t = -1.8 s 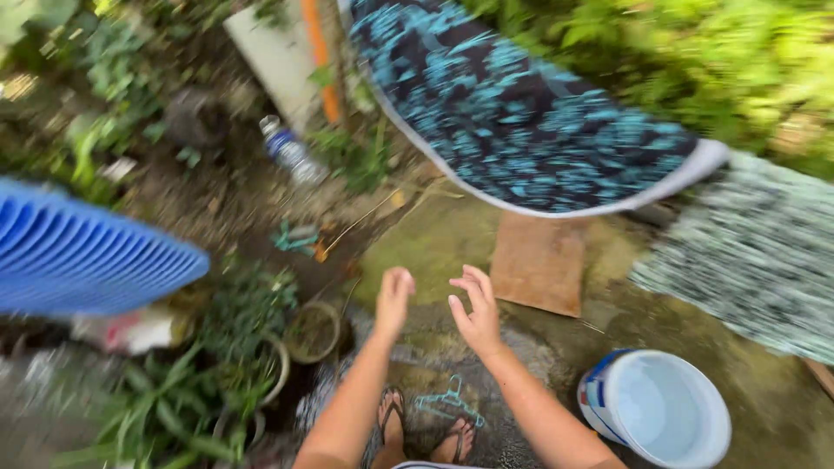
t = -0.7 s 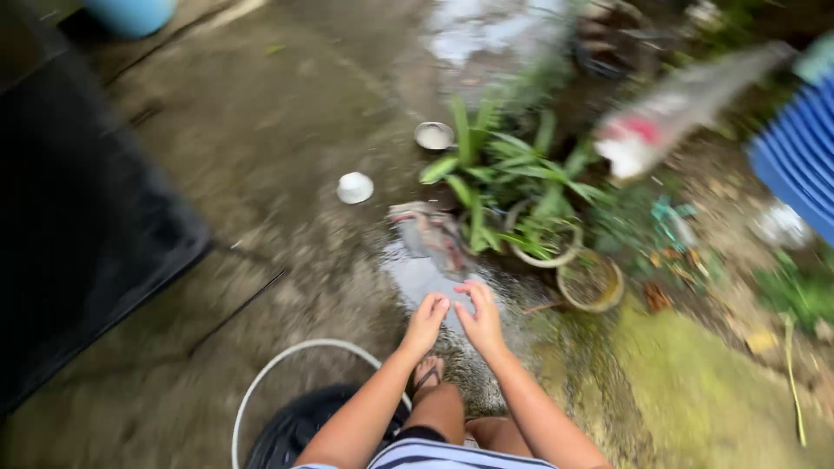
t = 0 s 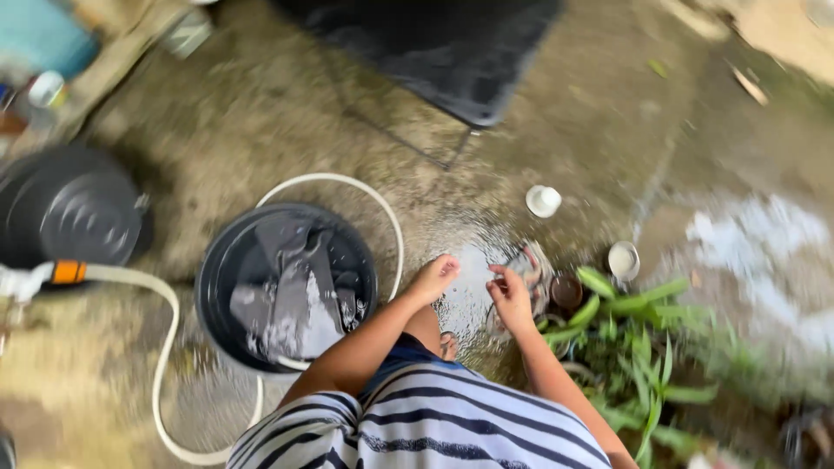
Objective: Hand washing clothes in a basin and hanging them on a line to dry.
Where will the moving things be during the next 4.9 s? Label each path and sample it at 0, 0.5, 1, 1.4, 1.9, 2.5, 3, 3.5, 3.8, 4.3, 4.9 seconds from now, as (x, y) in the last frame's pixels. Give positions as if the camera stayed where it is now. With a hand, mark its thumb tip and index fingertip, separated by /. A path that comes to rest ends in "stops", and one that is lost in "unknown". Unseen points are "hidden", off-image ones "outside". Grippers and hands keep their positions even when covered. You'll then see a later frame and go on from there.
grey fleece cloth mat: (302, 289) (302, 289) (302, 289) (302, 289) (302, 289) (302, 289) (302, 289) (290, 314) (282, 309) (207, 280) (215, 296)
left hand: (459, 269)/(458, 265) (339, 183)/(339, 182) (276, 215)/(274, 212) (300, 252)/(299, 252) (301, 276)/(304, 280) (270, 257)/(280, 263) (290, 251)/(302, 264) (295, 263)/(298, 261) (280, 276)/(284, 274) (270, 290)/(260, 271) (216, 280)/(238, 299)
right hand: (488, 284)/(491, 269) (358, 157)/(348, 150) (289, 169)/(282, 174) (264, 213)/(260, 219) (269, 253)/(270, 262) (233, 253)/(240, 263) (281, 253)/(288, 273) (281, 264)/(277, 269) (263, 281)/(259, 286) (185, 282)/(176, 290) (183, 325)/(202, 317)

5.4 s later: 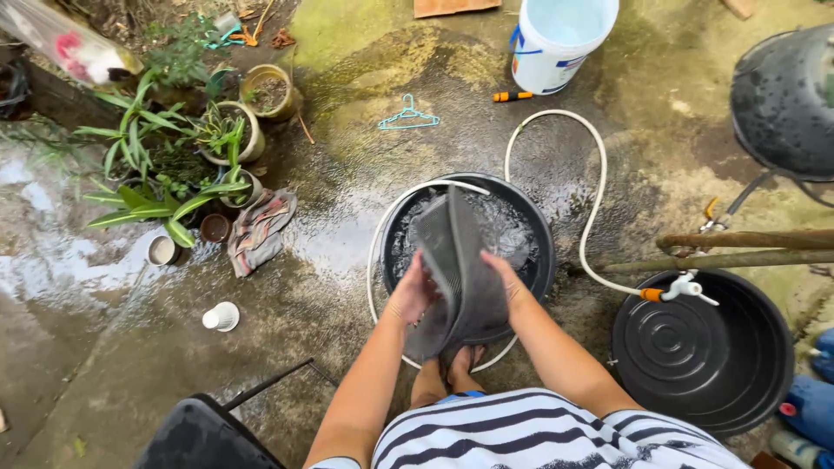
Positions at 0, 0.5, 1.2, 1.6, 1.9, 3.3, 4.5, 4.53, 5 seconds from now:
grey fleece cloth mat: (459, 276) (460, 264) (474, 271) (475, 264) (457, 267) (471, 260) (440, 266) (441, 266) (436, 295)
left hand: (416, 257)/(437, 259) (452, 247)/(409, 207) (499, 294)/(487, 251) (428, 287)/(437, 277) (398, 254)/(449, 244) (424, 261)/(444, 254) (453, 284)/(445, 271) (453, 285)/(444, 272) (447, 273)/(446, 279)
right hand: (488, 250)/(466, 262) (465, 278)/(471, 228) (501, 279)/(445, 277) (486, 250)/(453, 262) (495, 282)/(459, 287) (515, 246)/(504, 233) (412, 359)/(398, 336) (413, 361)/(399, 339) (444, 349)/(447, 311)

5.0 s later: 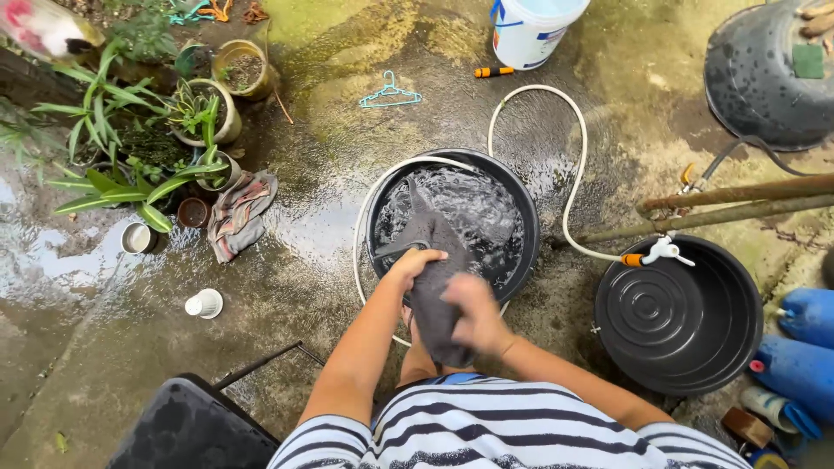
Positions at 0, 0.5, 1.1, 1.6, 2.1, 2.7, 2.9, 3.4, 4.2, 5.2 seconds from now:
grey fleece cloth mat: (433, 280) (428, 267) (429, 261) (432, 260) (435, 262) (428, 264) (429, 249) (455, 247) (403, 208) (448, 220)
left hand: (445, 256)/(444, 262) (454, 264)/(438, 260) (362, 238)/(396, 221) (428, 240)/(398, 220) (352, 232)/(397, 216) (383, 224)/(361, 220) (398, 212)/(371, 209) (465, 260)/(456, 213) (396, 238)/(411, 243) (446, 248)/(449, 235)
right hand: (447, 329)/(449, 291) (457, 250)/(436, 258) (461, 253)/(440, 266) (426, 298)/(422, 287) (469, 284)/(420, 273) (446, 306)/(453, 266) (443, 290)/(454, 243) (454, 250)/(419, 279) (440, 237)/(412, 221) (482, 188)/(435, 187)

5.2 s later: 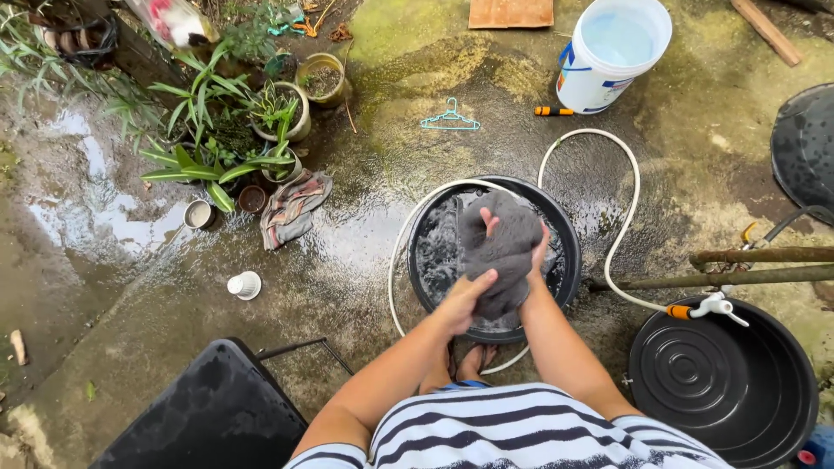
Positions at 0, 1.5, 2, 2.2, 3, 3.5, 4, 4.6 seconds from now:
grey fleece cloth mat: (500, 250) (474, 283) (475, 262) (459, 259) (459, 269) (493, 262) (469, 292) (457, 302)
left hand: (495, 276)/(499, 265) (493, 349)/(506, 331) (487, 326)/(488, 303) (414, 272)/(415, 263) (452, 267)/(465, 276) (444, 287)/(461, 287) (416, 248)/(451, 232) (456, 268)/(437, 229)
right hand: (539, 225)/(493, 217) (481, 256)/(454, 247) (482, 238)/(438, 229) (501, 234)/(462, 219) (454, 287)/(440, 279) (501, 230)/(474, 236) (509, 305)/(474, 321) (466, 350)/(466, 302)

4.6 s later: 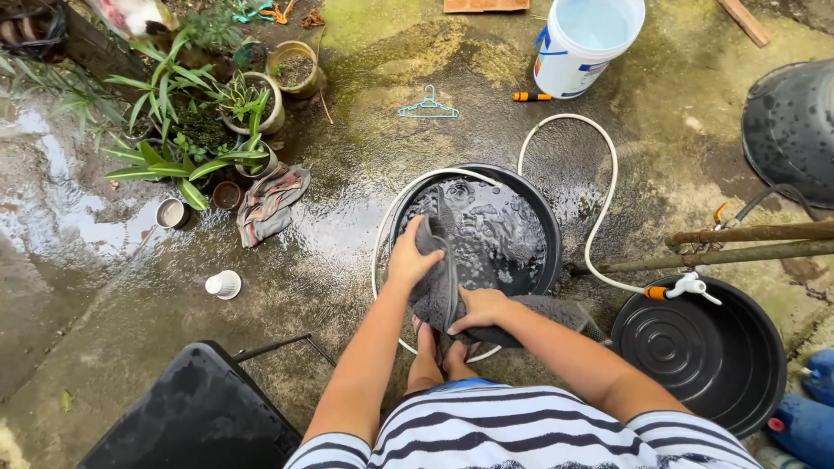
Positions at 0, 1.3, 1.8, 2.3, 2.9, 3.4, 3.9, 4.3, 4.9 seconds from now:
grey fleece cloth mat: (443, 289) (498, 301) (462, 250) (454, 239) (479, 252) (438, 269) (435, 282) (429, 280) (493, 281)
left hand: (440, 255)/(421, 217) (508, 320)/(525, 294) (377, 250)/(398, 257) (436, 266)/(449, 264) (408, 259)/(420, 251) (350, 250)/(402, 228) (381, 240)/(357, 245) (416, 239)/(357, 228) (497, 292)/(517, 249)
right hand: (453, 336)/(452, 288) (473, 307)/(450, 313) (499, 250)/(464, 238) (481, 295)/(456, 266) (522, 225)/(495, 219) (498, 302)/(459, 294) (469, 318)/(454, 281) (464, 326)/(453, 271) (465, 282)/(442, 302)

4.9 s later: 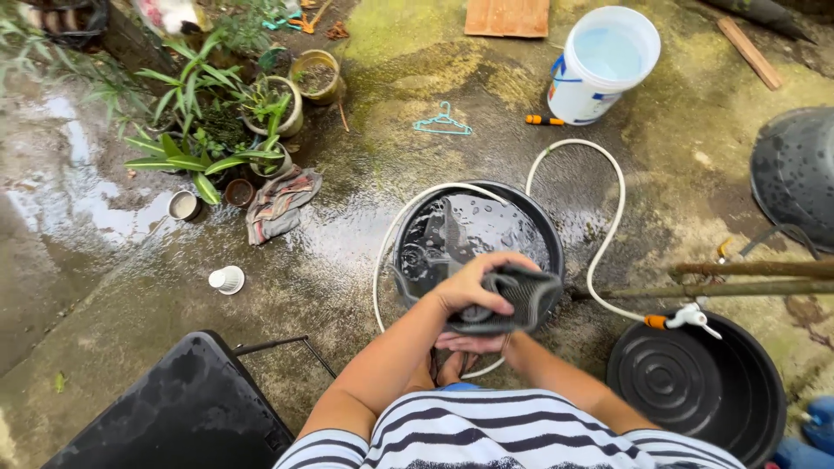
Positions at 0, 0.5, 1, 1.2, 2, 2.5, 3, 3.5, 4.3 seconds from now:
grey fleece cloth mat: (502, 297) (447, 254) (472, 246) (486, 259) (487, 263) (486, 258) (491, 253) (487, 270) (495, 242)
left hand: (506, 308)/(529, 267) (410, 275)/(395, 225) (396, 247)/(419, 259) (451, 262)/(457, 276) (480, 294)/(509, 314) (497, 307)/(528, 324) (490, 305)/(505, 300) (489, 347)/(514, 332) (452, 267)/(457, 271)
right hand: (473, 296)/(448, 314) (503, 231)/(464, 225) (542, 251)/(488, 202) (534, 244)/(468, 227) (513, 226)/(497, 222) (508, 223)/(485, 221) (520, 217)/(498, 214) (512, 236)/(476, 232) (504, 287)/(488, 258)

